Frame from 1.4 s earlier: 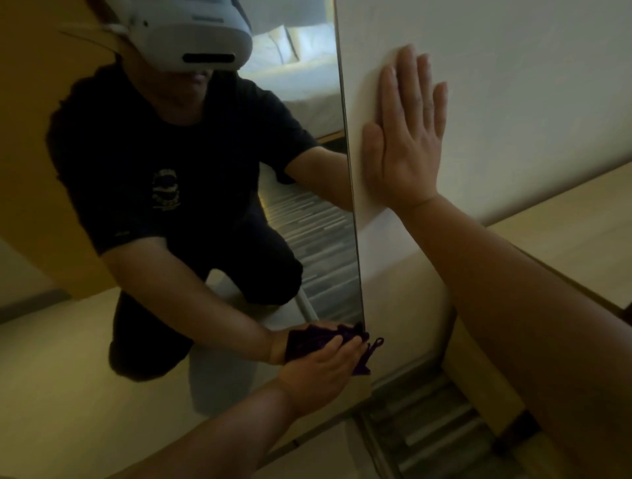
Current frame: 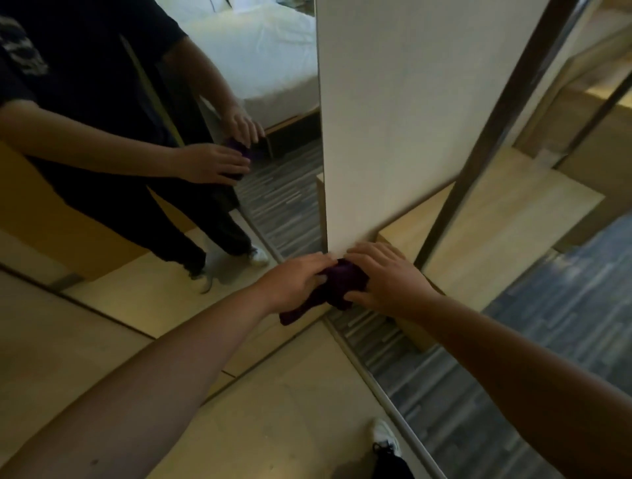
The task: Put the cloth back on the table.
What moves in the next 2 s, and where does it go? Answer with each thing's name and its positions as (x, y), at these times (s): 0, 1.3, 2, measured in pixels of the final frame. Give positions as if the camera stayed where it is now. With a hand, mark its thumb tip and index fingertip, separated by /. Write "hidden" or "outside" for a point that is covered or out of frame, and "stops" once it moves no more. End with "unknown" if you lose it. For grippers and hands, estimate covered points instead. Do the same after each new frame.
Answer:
dark purple cloth: (334, 284) (557, 260) (523, 267)
left hand: (324, 270)/(338, 251) (554, 246)/(543, 245) (507, 258)/(505, 254)
right hand: (342, 293)/(341, 252) (581, 264)/(566, 241) (542, 263)/(531, 262)

